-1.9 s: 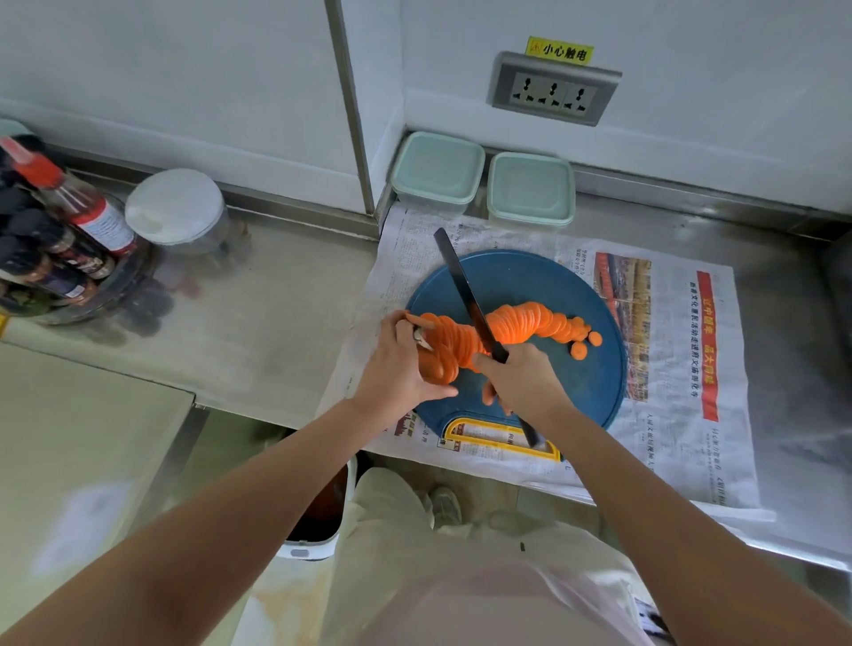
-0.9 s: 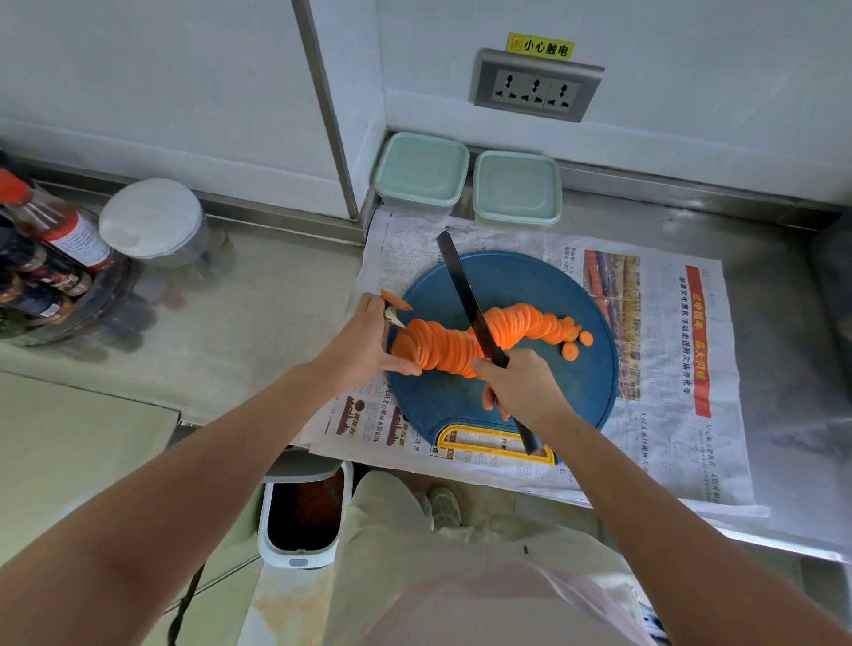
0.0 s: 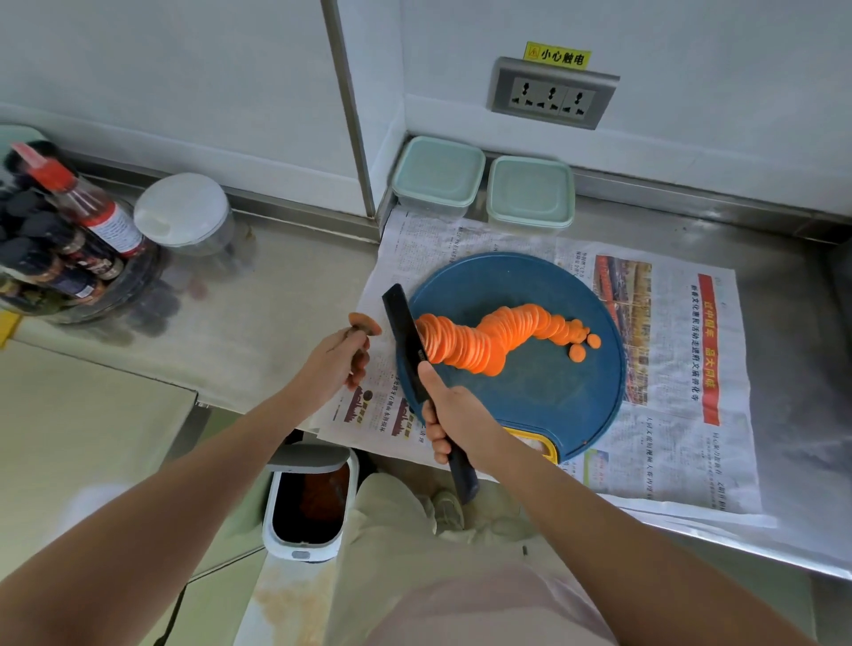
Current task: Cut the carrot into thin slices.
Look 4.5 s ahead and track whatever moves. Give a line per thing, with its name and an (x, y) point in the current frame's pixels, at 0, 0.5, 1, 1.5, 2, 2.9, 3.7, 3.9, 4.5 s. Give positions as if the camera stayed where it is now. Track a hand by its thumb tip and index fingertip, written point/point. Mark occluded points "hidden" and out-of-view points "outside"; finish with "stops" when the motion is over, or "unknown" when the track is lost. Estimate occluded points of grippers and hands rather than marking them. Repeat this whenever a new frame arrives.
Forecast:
black kitchen knife: (423, 382) (441, 385) (450, 378) (443, 378) (440, 379) (429, 373) (421, 364) (430, 380) (422, 374)
carrot stem end: (363, 325) (407, 354) (413, 355) (410, 358) (411, 358) (409, 358) (404, 362) stops
left hand: (361, 335)/(380, 344) (401, 355)/(408, 377) (407, 360)/(408, 378) (408, 360)/(405, 378) (409, 359)/(406, 379) (408, 358)/(404, 379) stops
right hand: (417, 362)/(434, 417) (437, 368)/(453, 416) (447, 358)/(464, 414) (442, 360)/(453, 413) (437, 359)/(456, 416) (426, 357)/(439, 399) (438, 307)/(475, 309) (428, 364)/(442, 414) (416, 352)/(432, 387)

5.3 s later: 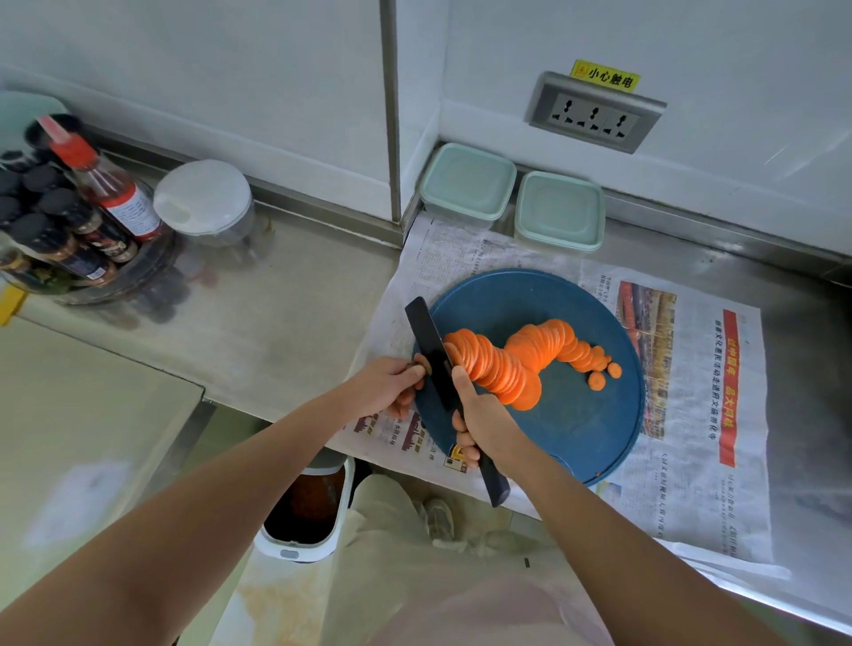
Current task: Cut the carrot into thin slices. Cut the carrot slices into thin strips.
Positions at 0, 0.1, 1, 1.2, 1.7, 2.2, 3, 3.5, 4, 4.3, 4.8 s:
black kitchen knife: (450, 393) (456, 398) (513, 359) (548, 347) (580, 354) (576, 389) (583, 418) (538, 421) (535, 415) (542, 403) (545, 389)
carrot stem end: (421, 364) (421, 364) (391, 345) (404, 319) (433, 323) hidden hidden hidden (445, 327) stops
long row of carrot slices: (523, 352) (523, 352) (523, 352) (523, 352) (523, 352) (523, 352) (523, 352) (523, 352) (527, 350) (530, 345) (535, 334)
small stack of carrot slices: hidden hidden (447, 365) (447, 365) (447, 365) (455, 355) (446, 344) (422, 345) (424, 367) (433, 378) (446, 380)
left hand: (420, 366)/(417, 388) (419, 366)/(416, 389) (394, 354)/(395, 359) (406, 326)/(401, 327) (433, 334)/(425, 294) (464, 387)/(468, 317) (463, 366)/(459, 324) (442, 367)/(445, 329) (449, 390)/(435, 353) (456, 401)/(437, 357) (463, 400)/(450, 353)
right hand: (451, 368)/(462, 421) (456, 371)/(467, 431) (521, 325)/(521, 391) (553, 319)/(553, 385) (580, 339)/(584, 402) (577, 378)/(580, 440) (586, 407)/(581, 472) (536, 410)/(589, 460) (529, 396)/(570, 450) (533, 378)/(577, 433) (532, 360)/(576, 406)

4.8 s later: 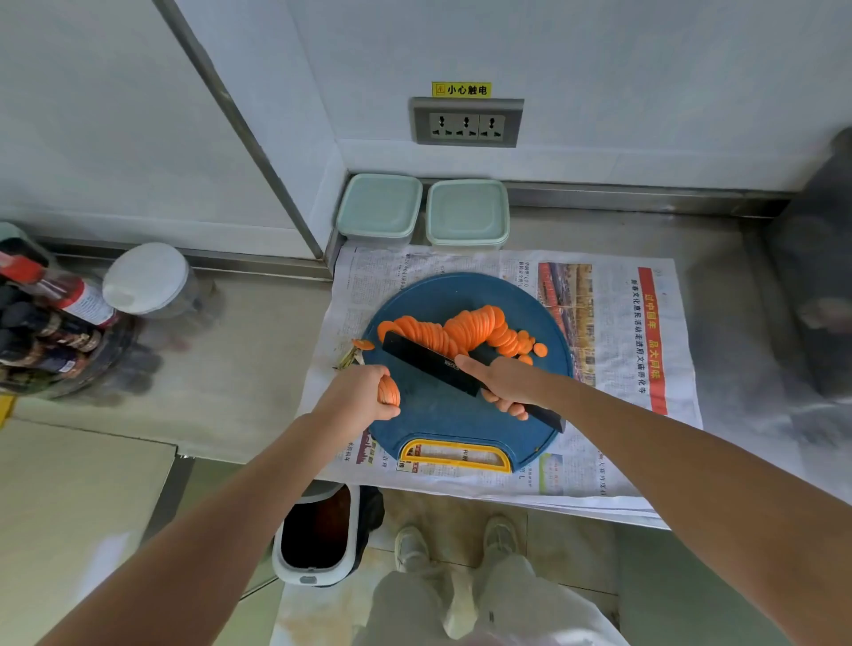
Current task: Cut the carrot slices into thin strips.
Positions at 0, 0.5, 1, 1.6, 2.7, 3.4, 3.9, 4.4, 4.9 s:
black kitchen knife: (467, 381) (473, 369) (463, 381) (447, 407) (440, 414) (443, 425) (439, 424) (442, 417) (440, 432)
small stack of carrot slices: (386, 392) (405, 385) (402, 388) (402, 397) stops
left hand: (400, 407)/(386, 366) (411, 400)/(403, 355) (412, 409)/(386, 363) (418, 409)/(379, 363) (414, 412)/(402, 394) (413, 416)/(405, 392) (413, 419)/(404, 393) (412, 414)/(403, 388) (409, 415)/(400, 395)
right hand: (452, 358)/(496, 390) (461, 348)/(498, 384) (496, 383)/(482, 343) (474, 423)/(446, 380) (436, 412)/(463, 454) (440, 434)/(463, 471) (436, 427)/(457, 463) (441, 416)/(469, 460) (438, 446)/(458, 477)

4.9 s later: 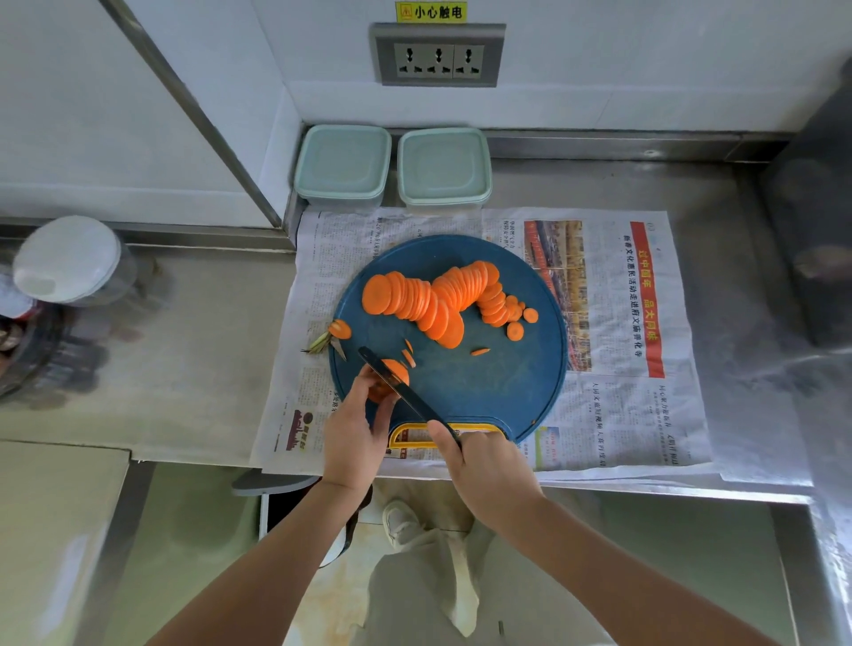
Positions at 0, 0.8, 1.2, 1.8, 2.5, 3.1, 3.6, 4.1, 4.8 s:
black kitchen knife: (429, 416) (421, 402) (432, 393) (419, 417) (416, 409) (417, 397) (412, 399) (421, 396) (413, 421)
left hand: (393, 398)/(381, 377) (396, 399)/(383, 380) (396, 394)/(382, 370) (390, 397)/(379, 388) (392, 398)/(378, 391) (392, 397)/(379, 380) (390, 397)/(379, 381) (394, 398)/(379, 382) (388, 399)/(375, 398)
right hand: (429, 432)/(450, 461) (415, 407)/(451, 444) (427, 384)/(455, 428) (424, 428)/(459, 458) (413, 410)/(460, 446) (442, 410)/(457, 390) (413, 402)/(435, 436) (450, 424)/(455, 372) (421, 438)/(447, 445)

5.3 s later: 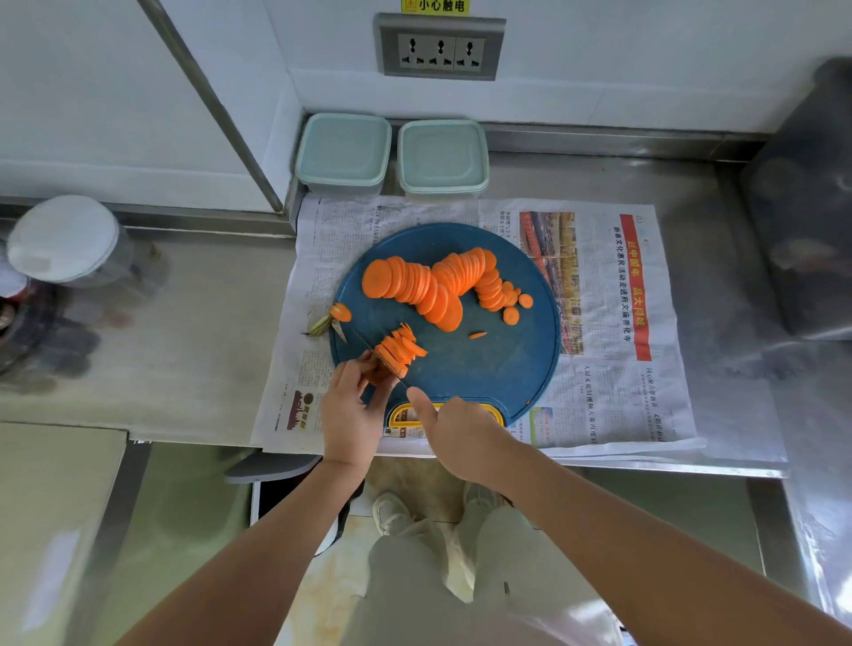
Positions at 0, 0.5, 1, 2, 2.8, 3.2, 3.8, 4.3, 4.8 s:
black kitchen knife: (411, 389) (409, 385) (435, 390) (420, 406) (411, 397) (407, 388) (417, 397) (412, 408) (407, 405)
left hand: (392, 382)/(378, 378) (390, 382)/(378, 370) (387, 381)/(378, 357) (387, 378)/(376, 372) (386, 382)/(373, 375) (386, 382)/(373, 368) (376, 373)/(372, 361) (376, 375)/(368, 369) (375, 374)/(369, 369)
right hand: (449, 432)/(443, 363) (415, 385)/(450, 425) (437, 388)/(453, 433) (426, 414)/(438, 444) (434, 414)/(452, 406) (429, 405)/(450, 397) (422, 398)/(456, 440) (412, 419)/(436, 447) (418, 417)/(434, 443)

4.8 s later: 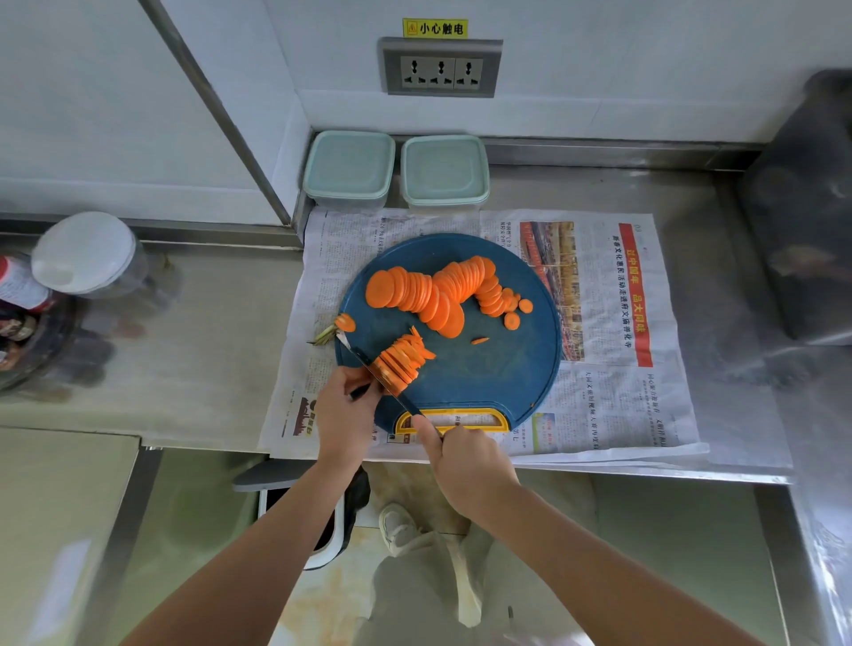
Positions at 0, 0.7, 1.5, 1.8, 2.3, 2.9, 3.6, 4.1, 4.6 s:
black kitchen knife: (410, 410) (399, 392) (413, 397) (414, 409) (416, 413) (407, 408) (404, 398) (413, 397) (410, 402)
right hand: (420, 422)/(438, 449) (413, 397)/(442, 428) (432, 397)/(452, 417) (431, 410)/(441, 421) (423, 418)/(438, 440) (414, 416)/(457, 453) (439, 445)/(435, 373) (417, 399)/(440, 449) (416, 405)/(436, 452)

